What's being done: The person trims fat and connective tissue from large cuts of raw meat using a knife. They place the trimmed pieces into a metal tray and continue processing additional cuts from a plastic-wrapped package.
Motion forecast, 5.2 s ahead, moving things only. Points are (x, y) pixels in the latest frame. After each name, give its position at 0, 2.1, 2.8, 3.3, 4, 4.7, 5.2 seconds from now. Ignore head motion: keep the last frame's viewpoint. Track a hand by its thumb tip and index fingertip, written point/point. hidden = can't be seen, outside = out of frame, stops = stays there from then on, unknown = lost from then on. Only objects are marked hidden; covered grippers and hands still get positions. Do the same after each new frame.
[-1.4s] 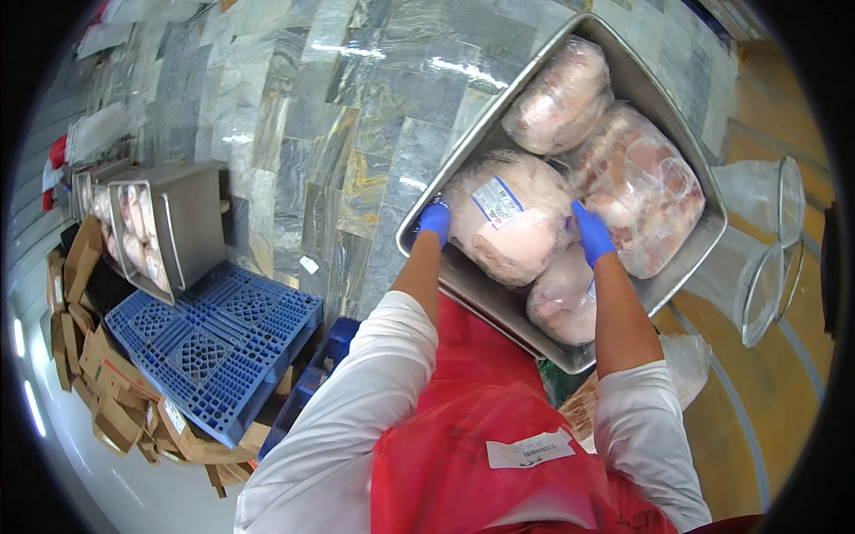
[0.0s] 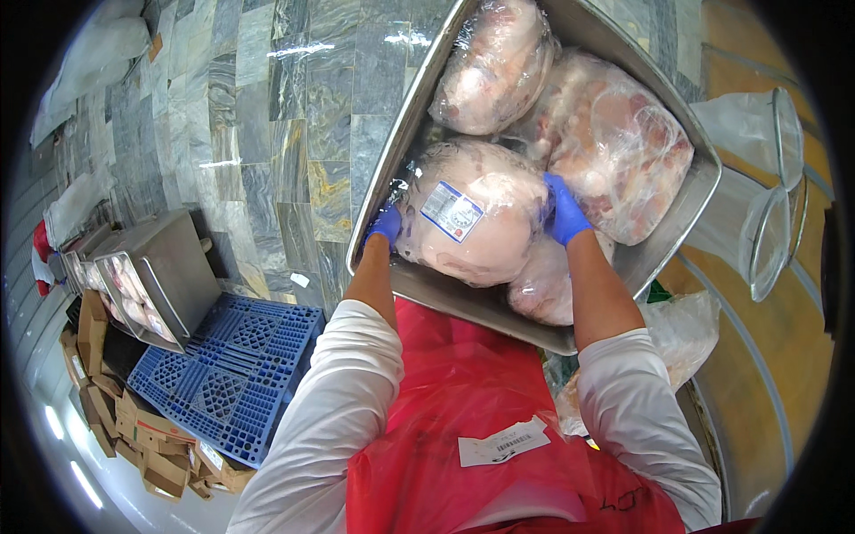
large pork leg with pale skin: (473, 214) (469, 236) (607, 394) (634, 436) (622, 431) (634, 440) (635, 433)
clear plastic meat wrap with blue label: (470, 214) (462, 236) (598, 382) (633, 425) (621, 424) (634, 433) (633, 424)
left hand: (391, 199)/(395, 207) (384, 209)/(402, 207) (591, 327)/(595, 306) (629, 443)/(667, 440) (599, 409)/(620, 422) (608, 420)/(619, 428) (606, 413)/(611, 412)
right hand: (546, 173)/(534, 177) (568, 220)/(546, 208) (635, 403)/(641, 392) (637, 419)/(646, 408) (601, 432)/(602, 426) (575, 432)/(575, 423) (615, 426)/(641, 424)

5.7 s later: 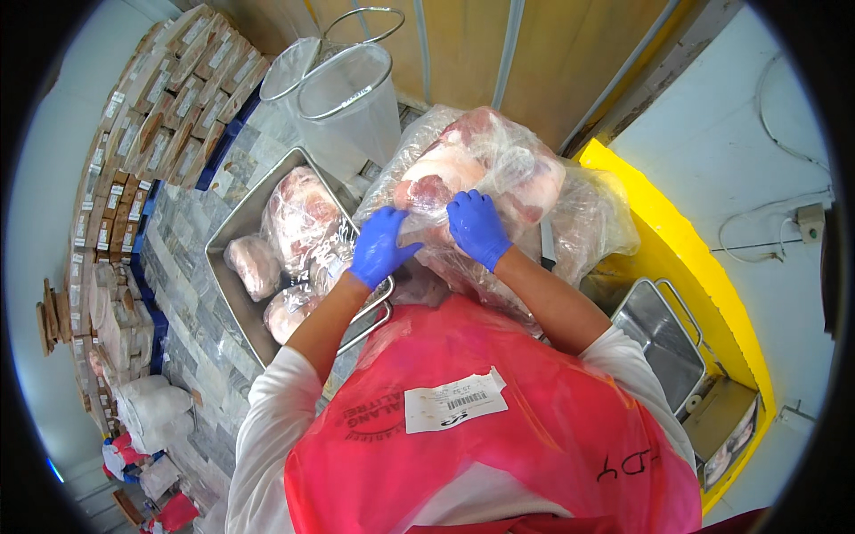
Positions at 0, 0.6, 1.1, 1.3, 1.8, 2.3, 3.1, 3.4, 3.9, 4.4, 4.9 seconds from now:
clear plastic meat wrap with blue label: (478, 180) (484, 180) (485, 182) (491, 181) (483, 177) (487, 184) (470, 194) (467, 189) (474, 196) stops
left hand: (418, 245)/(408, 218) (438, 218)/(437, 207) (448, 220)/(437, 202) (450, 223)/(437, 206) (448, 219)/(440, 201) (467, 208)/(461, 199) (405, 177)/(400, 166) (391, 182)/(392, 180) (414, 252)/(415, 248) (434, 196)/(432, 175) (454, 150)/(448, 150)
right hand: (452, 222)/(456, 212) (474, 201)/(475, 197) (539, 178)/(545, 180) (495, 194)/(503, 189) (472, 196)/(478, 191) (492, 225)/(511, 198) (493, 217)/(498, 213) (490, 213)/(499, 205) (510, 217)/(515, 212) (492, 222)/(490, 213) (508, 239)/(546, 219)

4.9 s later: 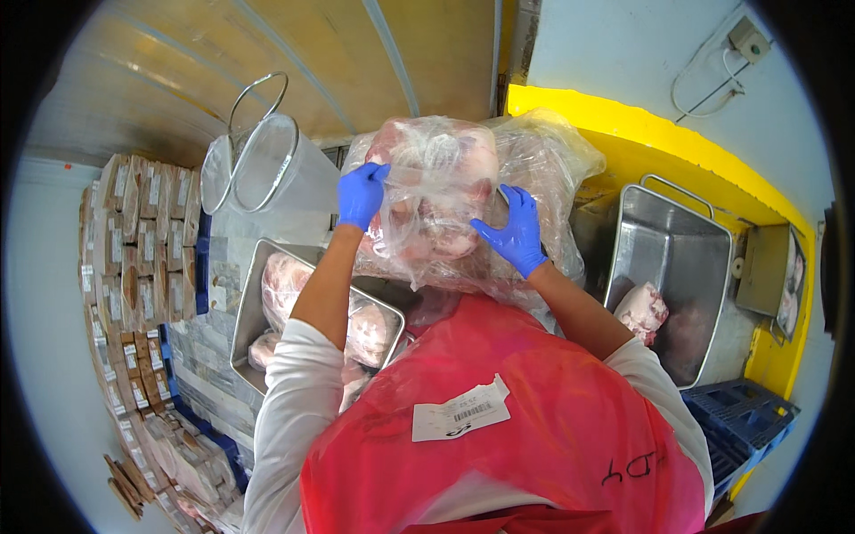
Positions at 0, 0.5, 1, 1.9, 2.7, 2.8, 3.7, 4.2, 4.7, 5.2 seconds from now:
large pork leg with pale skin: (430, 187) (428, 186) (431, 188) (410, 201) (394, 208) (394, 208) (394, 215) stops
clear plastic meat wrap with blue label: (427, 198) (434, 194) (433, 193) (408, 207) (388, 216) (386, 216) (400, 235) (384, 240) (393, 231) (406, 234)
left hand: (386, 170)/(381, 172) (412, 231)/(409, 208) (409, 174)/(405, 159) (341, 171)/(344, 176) (360, 258)/(366, 258) (366, 258)/(371, 258) (403, 268)/(411, 247) (386, 307)/(383, 298) (348, 237)/(363, 231) (362, 256)/(371, 262)
right hand: (476, 223)/(500, 185) (495, 202)/(496, 192) (486, 228)/(483, 221) (455, 169)/(453, 147) (400, 264)/(390, 215) (399, 255)/(388, 213) (461, 326)/(467, 318) (399, 306)/(392, 280) (403, 302)/(407, 292) (488, 298)/(494, 289)

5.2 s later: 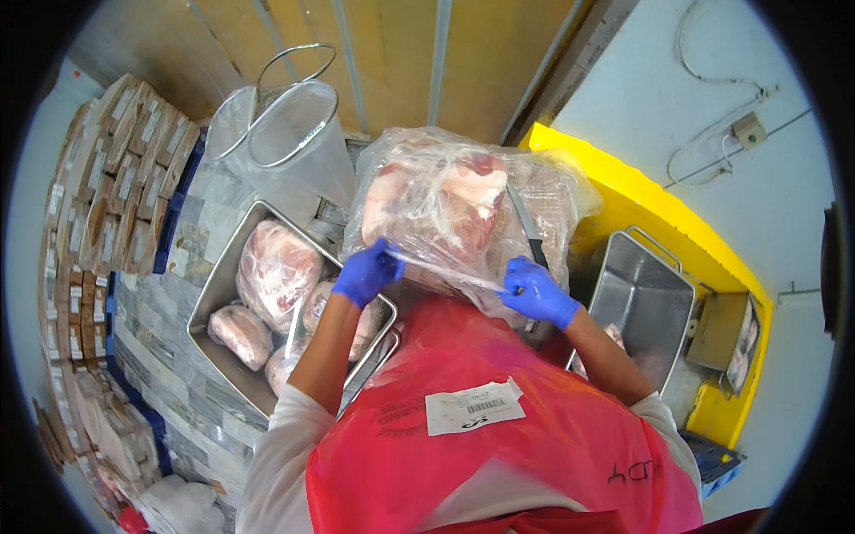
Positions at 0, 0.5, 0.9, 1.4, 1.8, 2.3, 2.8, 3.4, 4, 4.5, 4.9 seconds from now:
large pork leg with pale skin: (434, 203) (455, 209) (455, 210) (448, 203) (459, 208) (451, 202) (449, 208) (446, 207) (440, 198) (431, 204) (441, 200)
clear plastic meat wrap with blue label: (434, 224) (473, 234) (465, 235) (460, 219) (473, 231) (454, 210) (448, 224) (439, 219) (434, 219) (425, 220) (435, 217)
left hand: (377, 238)/(385, 246) (392, 206)/(384, 196) (389, 200)/(389, 211) (403, 183)/(406, 184) (417, 178)/(409, 181) (507, 202)/(495, 187) (495, 163)/(490, 175) (441, 215)/(411, 187) (432, 280)/(439, 241) (385, 284)/(405, 258) (443, 280)/(445, 244)
right hand: (504, 296)/(509, 290) (582, 252)/(573, 256) (578, 239)/(540, 231) (543, 162)/(535, 164) (578, 223)/(571, 219) (548, 171)/(543, 166) (484, 232)/(480, 238) (496, 208)/(487, 208) (493, 227)/(489, 233) (501, 188)/(499, 190) (502, 196)/(501, 202)

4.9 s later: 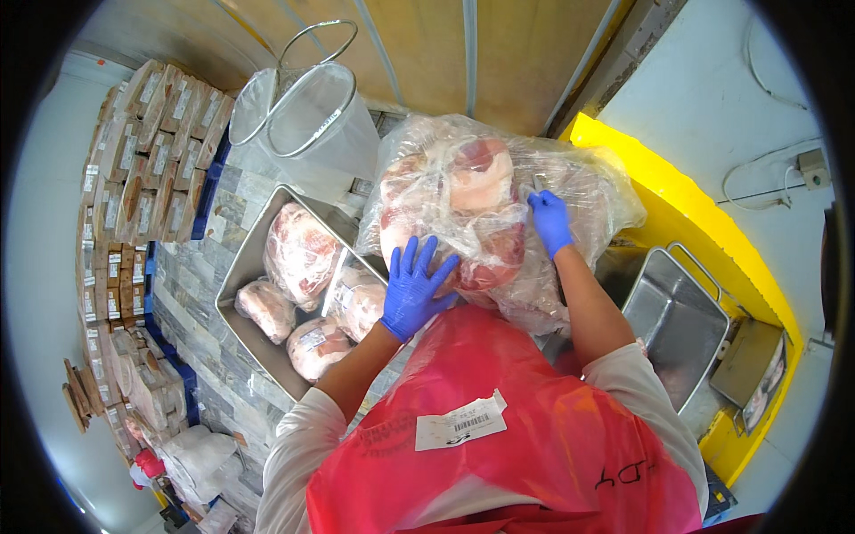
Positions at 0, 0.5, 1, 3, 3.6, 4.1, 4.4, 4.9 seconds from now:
clear plastic meat wrap with blue label: (452, 220) (447, 216) (483, 195) (421, 207) (403, 241) (432, 246) (430, 241) (439, 239)
black-handled knife: (537, 186) (537, 186) (537, 186) (537, 186) (537, 186) (537, 186) (537, 186) (541, 253)
left hand: (450, 292)/(453, 257) (382, 264)/(396, 235) (407, 252)/(397, 215) (390, 157)/(389, 163) (311, 284)/(313, 287) (386, 245)/(386, 239) (405, 255)/(407, 256) (397, 259)/(405, 256)
right hand: (532, 198)/(532, 204) (531, 228)/(534, 225) (605, 117)/(603, 110) (471, 267)/(471, 228) (498, 240)/(509, 209) (513, 242)/(520, 237) (494, 230)/(499, 223) (554, 252)/(565, 250)

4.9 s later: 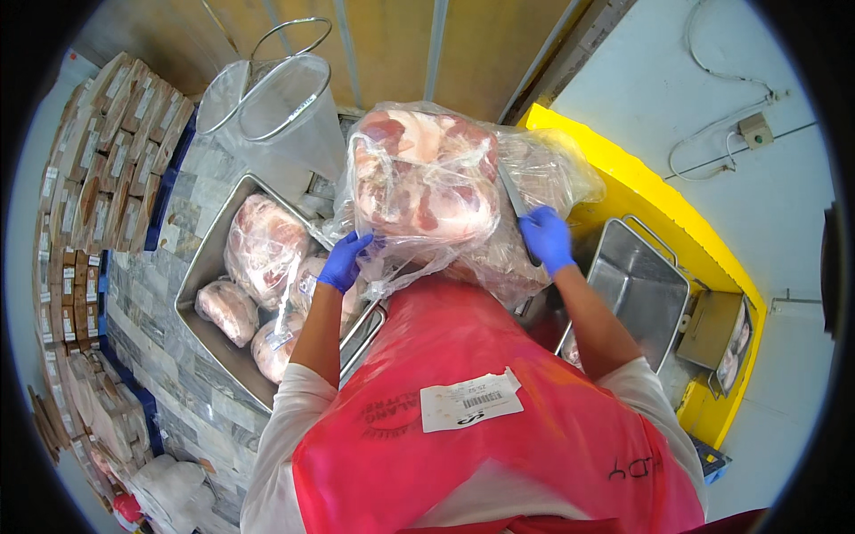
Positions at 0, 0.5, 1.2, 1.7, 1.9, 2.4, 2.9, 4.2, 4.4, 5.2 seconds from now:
large pork leg with pale skin: (425, 176) (425, 176) (425, 176) (425, 176) (425, 177) (466, 156) (449, 158) (432, 173) (442, 171) (451, 174)
clear plastic meat wrap with blue label: (412, 214) (409, 210) (423, 216) (418, 223) (424, 214) (433, 196) (433, 204) (388, 220) (416, 214) (438, 180)
black-handled knife: (518, 207) (497, 182) (564, 204) stops
left hand: (371, 235)/(378, 233) (380, 235)/(380, 239) (391, 244)/(394, 248) (380, 242)/(380, 256) (370, 231)/(370, 245) (406, 134)/(402, 147) (430, 199)/(423, 199) (326, 226)/(334, 222) (401, 203)/(381, 183) (417, 187)/(387, 153)
right hand: (524, 216)/(533, 216) (499, 196)/(510, 191) (505, 254)/(512, 249) (488, 261)/(485, 267) (489, 247)/(487, 252) (536, 186)/(531, 179) (494, 186)/(517, 157) (508, 187)/(496, 183) (504, 179)/(483, 177) (515, 205)/(512, 207)

